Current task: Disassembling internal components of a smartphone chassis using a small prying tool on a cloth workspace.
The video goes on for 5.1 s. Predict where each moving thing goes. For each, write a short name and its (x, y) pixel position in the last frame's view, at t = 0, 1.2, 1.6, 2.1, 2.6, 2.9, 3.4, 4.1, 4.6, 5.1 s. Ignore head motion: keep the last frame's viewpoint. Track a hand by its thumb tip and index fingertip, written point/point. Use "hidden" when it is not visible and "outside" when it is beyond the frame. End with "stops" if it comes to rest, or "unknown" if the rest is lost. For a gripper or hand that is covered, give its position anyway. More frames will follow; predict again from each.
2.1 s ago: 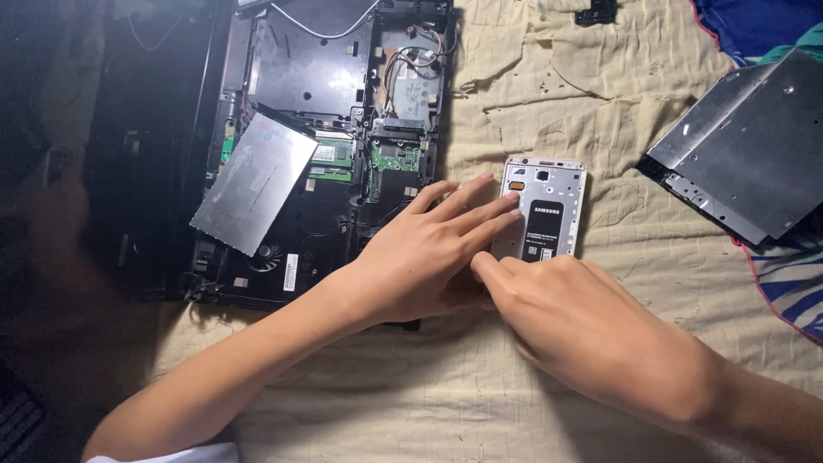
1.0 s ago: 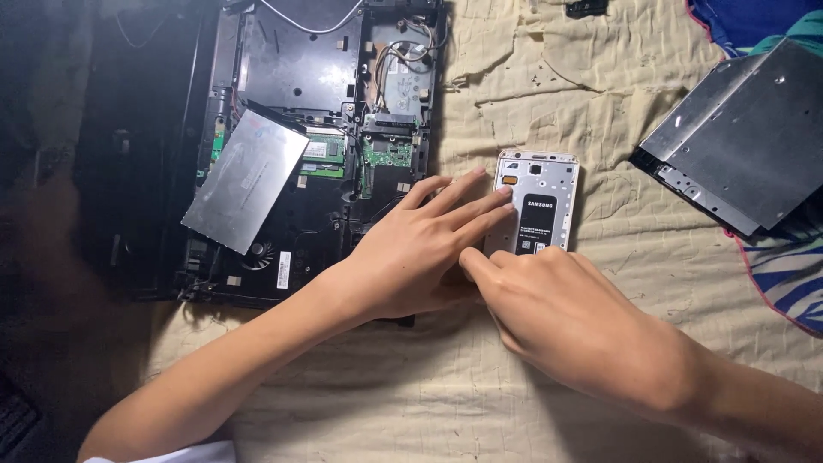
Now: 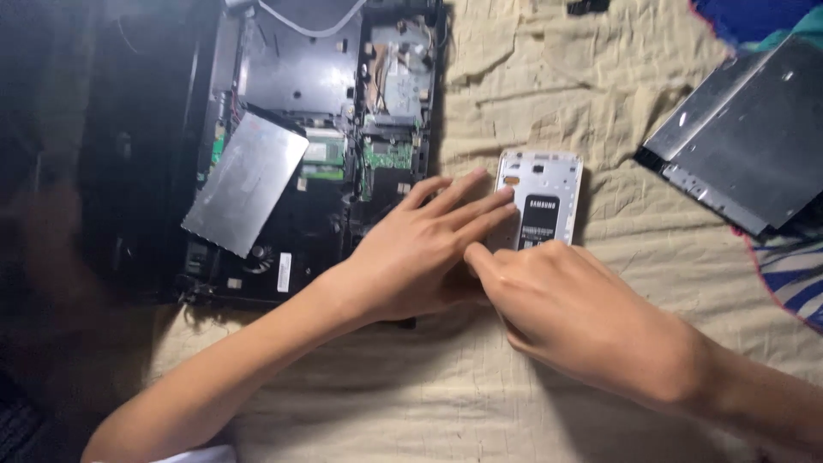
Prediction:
white precision screwdriver: hidden (600, 71) (583, 73) (597, 70) (568, 153) (547, 176) (550, 181) (544, 199) (543, 202) (538, 211)
left hand: (476, 292)/(509, 204) (493, 280)/(502, 185) (495, 283)/(499, 188) (494, 289)/(507, 190) (478, 200)/(479, 155) (482, 201)/(483, 182) (482, 197)/(483, 192) (485, 201)/(483, 197) (488, 202)/(489, 193) (493, 206)/(492, 197)
right hand: (509, 301)/(494, 277) (590, 77)/(594, 58) (574, 79)/(574, 60) (584, 75)/(585, 55) (552, 166)/(539, 156) (530, 189)/(520, 184) (540, 199)/(528, 186) (537, 215)/(529, 196) (523, 215)/(519, 202) (511, 221)/(515, 208)

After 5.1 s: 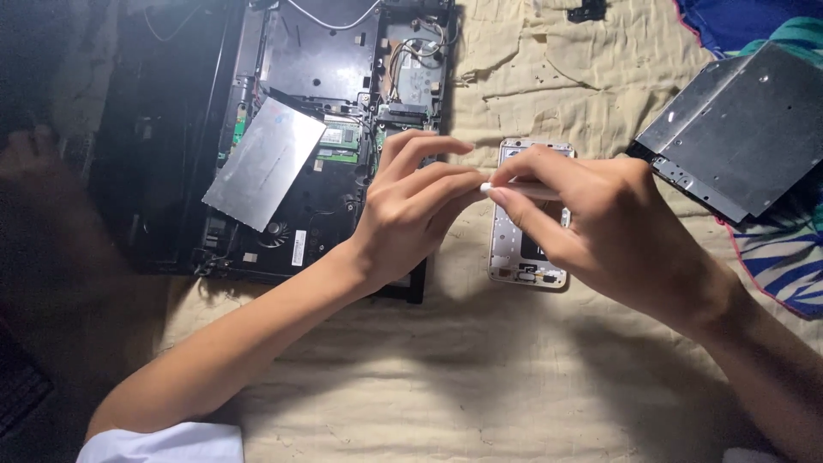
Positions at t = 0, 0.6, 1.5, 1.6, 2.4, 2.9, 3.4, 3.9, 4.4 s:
white precision screwdriver: (530, 192) (599, 170) hidden hidden hidden hidden hidden hidden (559, 286)
left hand: (485, 192)/(485, 181) (502, 222)/(494, 152) (491, 279)/(481, 254) (491, 277)/(480, 256) (478, 253)/(490, 229) (473, 253)/(491, 226) (473, 250)/(489, 227) (472, 249)/(486, 231) (474, 239)/(489, 220)
right hand: (504, 202)/(507, 189) (575, 185)/(576, 166) (572, 279)/(569, 272) (570, 278)/(565, 271) (566, 283)/(562, 278) (567, 288)/(559, 280) (566, 284)/(559, 279) (567, 286)/(561, 280) (573, 292)/(557, 259)

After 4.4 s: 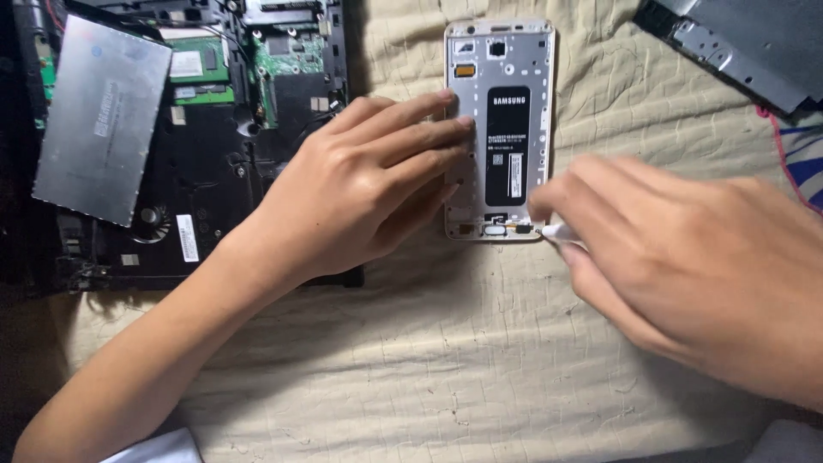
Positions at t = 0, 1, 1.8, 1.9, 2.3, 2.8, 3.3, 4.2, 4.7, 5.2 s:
white precision screwdriver: (563, 234) (555, 240) (550, 232) (553, 232) (547, 231) (555, 237) (543, 237) (558, 237) (545, 235) (547, 240)
right hand: (583, 242)/(560, 197) (579, 268)/(556, 227) (570, 251)/(577, 221) (567, 248)/(590, 231) (584, 276)/(555, 236) (566, 263)/(561, 218) (553, 247)/(564, 209) (580, 258)/(552, 196) (568, 242)/(560, 208) (608, 274)/(557, 234)

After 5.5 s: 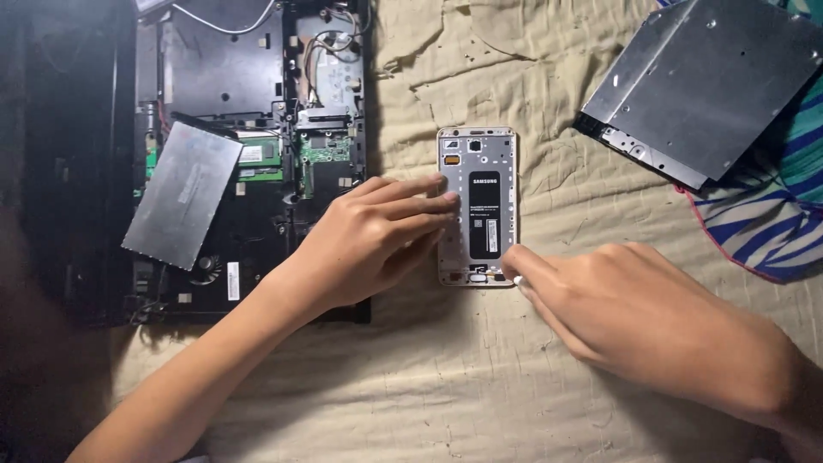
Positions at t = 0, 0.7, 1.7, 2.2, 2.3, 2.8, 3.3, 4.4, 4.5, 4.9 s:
white precision screwdriver: (521, 282) hidden hidden (511, 289) hidden hidden hidden (525, 309) (525, 311) (525, 320)
left hand: (429, 235)/(450, 217) (427, 242)/(448, 218) (421, 242)/(440, 211) (424, 238)/(439, 210) (422, 241)/(438, 211) (423, 237)/(445, 212) (409, 224)/(427, 198) (403, 226)/(434, 188) (401, 224)/(432, 188) (401, 211)/(438, 178)
right hand: (541, 291)/(529, 276) (539, 293)/(519, 280) (554, 317)/(512, 274) (529, 307)/(508, 263) (544, 310)/(505, 269) (533, 294)/(517, 265) (549, 311)/(525, 293) (549, 330)/(528, 315) (550, 330)/(530, 318) (558, 341)/(530, 325)

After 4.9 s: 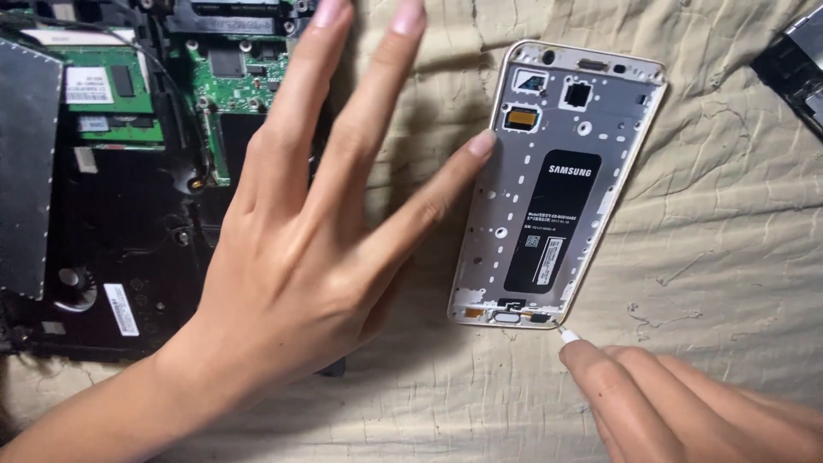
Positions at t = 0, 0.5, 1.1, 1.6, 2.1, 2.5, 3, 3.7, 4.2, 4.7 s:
white precision screwdriver: (571, 338) (572, 344) (782, 375) outside outside outside outside outside outside hidden
Samsung smartphone chassis: (543, 193) (549, 195) (534, 225) stops
left hand: (411, 176)/(500, 130) (404, 193)/(512, 156) (428, 273)/(460, 221) (475, 356)/(522, 227) (479, 338)/(517, 201) (472, 342)/(511, 203) (453, 319)/(495, 200) (431, 271)/(495, 191) (436, 299)/(501, 200) (459, 331)/(451, 324)
right hand: (613, 383)/(579, 353) (615, 386)/(584, 358) (708, 375)/(697, 341) outside outside outside outside outside outside outside

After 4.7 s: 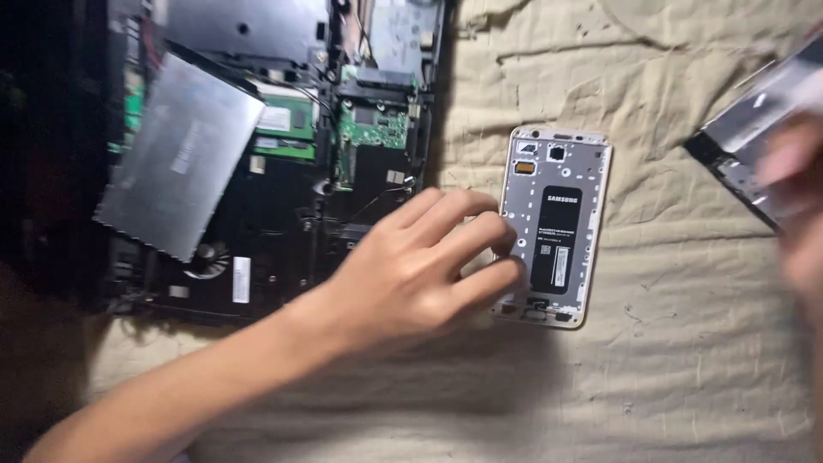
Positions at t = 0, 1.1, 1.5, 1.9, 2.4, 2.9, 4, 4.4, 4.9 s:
white precision screwdriver: hidden (612, 292) (601, 289) (608, 283) (606, 294) (599, 295) (592, 302) (592, 314) (635, 303)
left hand: (509, 278)/(508, 261) (515, 304)/(536, 292) (508, 293)/(527, 277) (507, 301)/(535, 280) (508, 306)/(540, 290) (515, 303)/(541, 288) (522, 304)/(545, 303) (520, 301)/(528, 292) (522, 300)/(519, 303)
right hand: outside/(776, 123) (590, 284)/(585, 269) (580, 288)/(575, 269) (590, 286)/(586, 272) (596, 290)/(578, 287) (596, 289)/(573, 287) (570, 311)/(565, 295) (570, 328)/(576, 310) (611, 312)/(603, 294)

